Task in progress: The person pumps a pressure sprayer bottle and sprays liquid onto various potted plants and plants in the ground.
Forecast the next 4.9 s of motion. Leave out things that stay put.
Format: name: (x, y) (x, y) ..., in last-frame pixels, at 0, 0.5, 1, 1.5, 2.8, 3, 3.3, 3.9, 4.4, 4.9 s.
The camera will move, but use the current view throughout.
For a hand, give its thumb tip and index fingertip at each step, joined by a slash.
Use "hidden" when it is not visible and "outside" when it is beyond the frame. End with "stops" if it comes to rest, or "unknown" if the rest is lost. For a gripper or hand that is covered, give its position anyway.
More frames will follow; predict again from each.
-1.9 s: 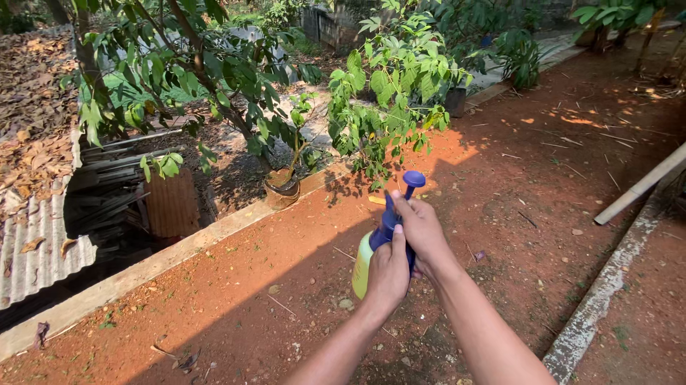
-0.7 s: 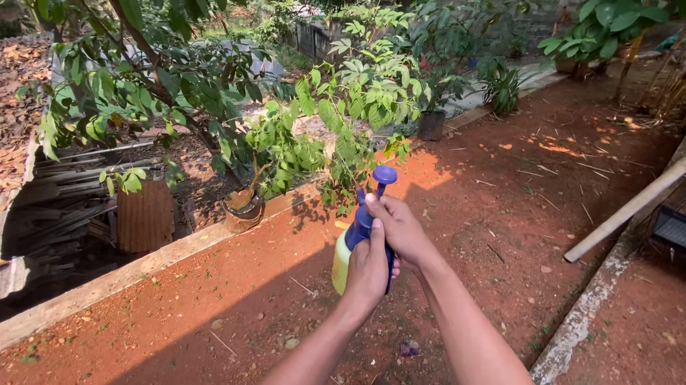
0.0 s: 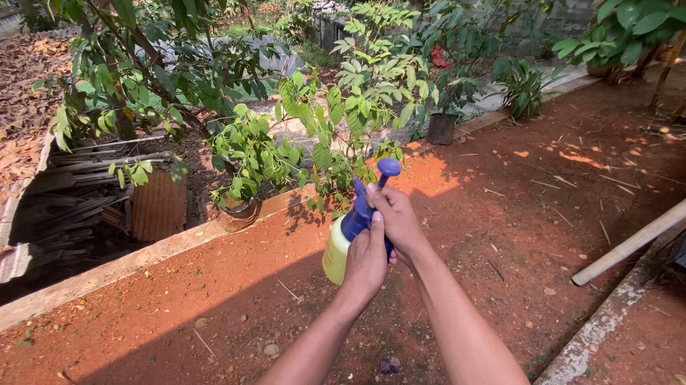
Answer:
yellow pressure sprayer with blue pump top: (353, 232) (377, 203) (410, 175) (409, 191) (465, 169) (468, 167) (469, 169) (469, 171) (475, 167) (467, 153)
left hand: (374, 213)/(389, 245) (391, 184)/(410, 214) (423, 162)/(436, 191) (417, 171)/(435, 192) (463, 159)/(469, 177) (466, 161)/(470, 178) (465, 162)/(470, 178) (475, 161)/(486, 174) (477, 154)/(488, 166) (458, 145)/(471, 151)
right hand: (374, 186)/(372, 206) (389, 158)/(389, 175) (418, 148)/(419, 164) (405, 162)/(409, 173) (456, 139)/(459, 139) (462, 114)/(464, 113) (457, 131)/(459, 129) (472, 153)/(459, 158) (463, 153)/(459, 154) (453, 139)/(451, 143)

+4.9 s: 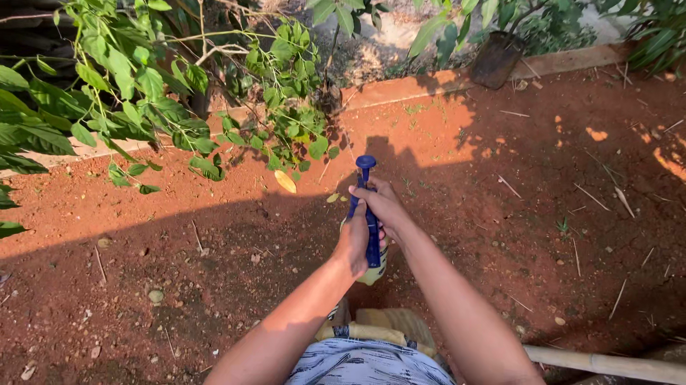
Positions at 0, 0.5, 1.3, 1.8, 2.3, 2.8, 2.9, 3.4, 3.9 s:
yellow pressure sprayer with blue pump top: (367, 225) (396, 193) (441, 178) (446, 186) (455, 178) (442, 153) (454, 165) (436, 200) (438, 218)
left hand: (361, 201)/(377, 222) (392, 167)/(407, 183) (432, 154)/(448, 166) (437, 163)/(454, 174) (452, 157)/(464, 172) (461, 135)/(466, 173) (458, 139)/(461, 175) (451, 173)/(448, 206) (441, 192)/(440, 224)
right hand: (353, 189)/(356, 188) (382, 156)/(384, 152) (429, 140)/(431, 143) (433, 149)/(433, 150) (451, 139)/(450, 143) (476, 106)/(505, 54) (477, 102)/(527, 39) (479, 111)/(495, 95) (465, 136)/(480, 126)

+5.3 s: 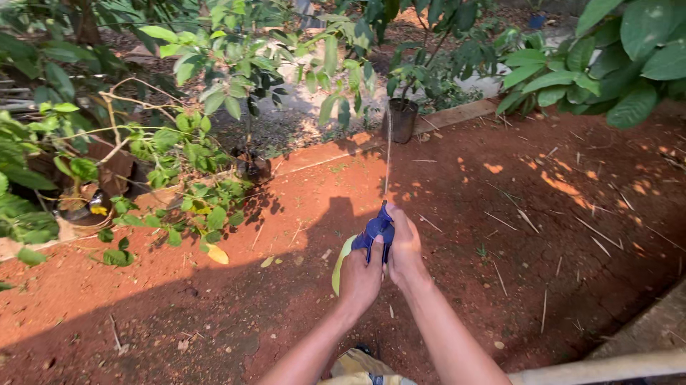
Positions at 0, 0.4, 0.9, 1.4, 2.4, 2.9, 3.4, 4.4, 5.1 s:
yellow pressure sprayer with blue pump top: (364, 243) (408, 204) (422, 184) (418, 179) (392, 161) (386, 111) (421, 91) (509, 55) (568, 73)
left hand: (379, 237)/(381, 270) (421, 191)/(420, 220) (433, 168)/(434, 188) (434, 160)/(433, 183) (400, 156)/(404, 174) (398, 111)/(398, 125) (428, 95)/(427, 106) (514, 55)/(508, 66) (575, 69)/(572, 79)
right hand: (393, 208)/(383, 216) (431, 166)/(430, 162) (442, 144)/(431, 149) (442, 139)/(430, 154) (410, 131)/(403, 136) (408, 85)/(402, 92) (435, 78)/(432, 82) (523, 50)/(525, 54) (586, 63)/(588, 67)

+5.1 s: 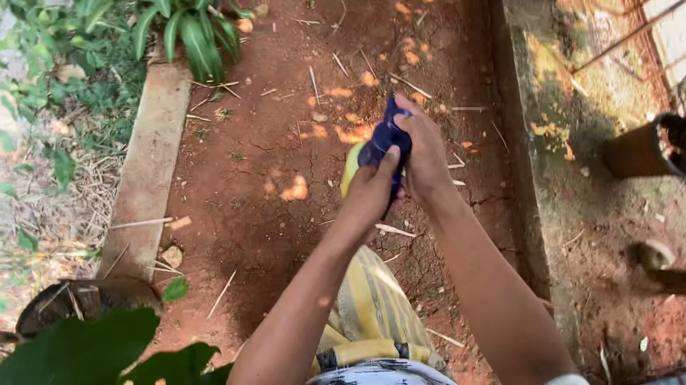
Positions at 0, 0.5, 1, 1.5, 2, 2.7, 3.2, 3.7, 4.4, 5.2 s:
yellow pressure sprayer with blue pump top: (377, 157) (343, 105) (305, 29) outside outside outside outside outside outside outside
left hand: (392, 147)/(401, 173) (360, 99)/(368, 124) (319, 34)/(333, 52) outside outside outside outside outside outside outside
right hand: (404, 119)/(394, 100) (364, 76)/(357, 64) (307, 9)/(305, 13) outside outside outside outside outside outside outside

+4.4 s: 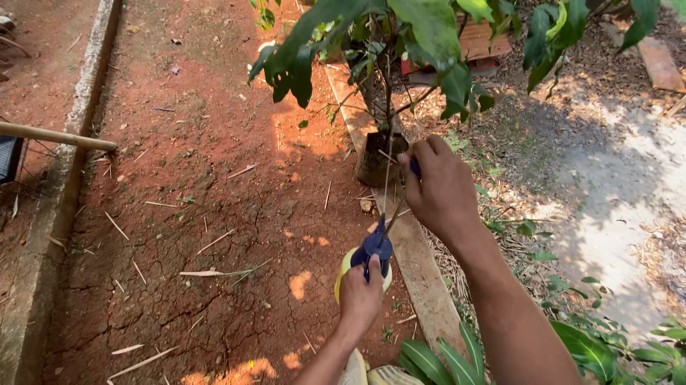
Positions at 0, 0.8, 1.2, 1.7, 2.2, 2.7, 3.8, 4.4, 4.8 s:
yellow pressure sprayer with blue pump top: (368, 262) (368, 257) (372, 277) (393, 283) (393, 285) (382, 296) (345, 291) (336, 298) (332, 297)
left hand: (377, 254)/(378, 277) (380, 251)/(379, 275) (387, 262)/(388, 286) (402, 269)/(411, 297) (414, 274)/(416, 300) (402, 284)/(402, 314) (367, 286)/(369, 309) (359, 293)/(361, 322) (355, 291)/(357, 324)
right hand: (402, 164)/(412, 166) (383, 212)/(390, 206) (382, 236)/(388, 237) (409, 244)/(404, 249) (419, 244)/(407, 253) (406, 256)/(392, 260) (358, 259)/(369, 247) (348, 263)/(354, 261) (346, 264)/(358, 257)

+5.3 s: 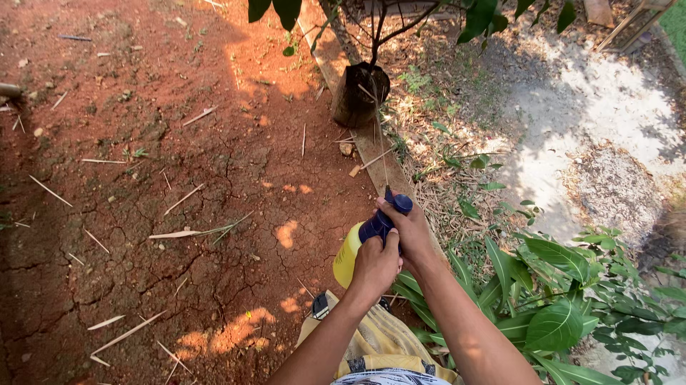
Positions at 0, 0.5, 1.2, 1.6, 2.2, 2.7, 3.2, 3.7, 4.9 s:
yellow pressure sprayer with blue pump top: (368, 237) (371, 226) (378, 229) (377, 226) (377, 235) (375, 228) (373, 232) (364, 233) (376, 233)
left hand: (395, 228)/(398, 261) (399, 220)/(401, 247) (400, 221)/(408, 245) (398, 220)/(407, 241) (398, 225)/(405, 246) (399, 221)/(403, 242) (393, 220)/(399, 240) (383, 219)/(390, 238) (397, 221)/(400, 240)
right hand: (381, 200)/(384, 195) (388, 189)/(391, 192) (385, 191)/(393, 201) (388, 191)/(393, 200) (384, 199)/(388, 208) (387, 192)/(393, 201) (379, 195)/(386, 208) (370, 192)/(377, 206) (385, 195)/(392, 207)

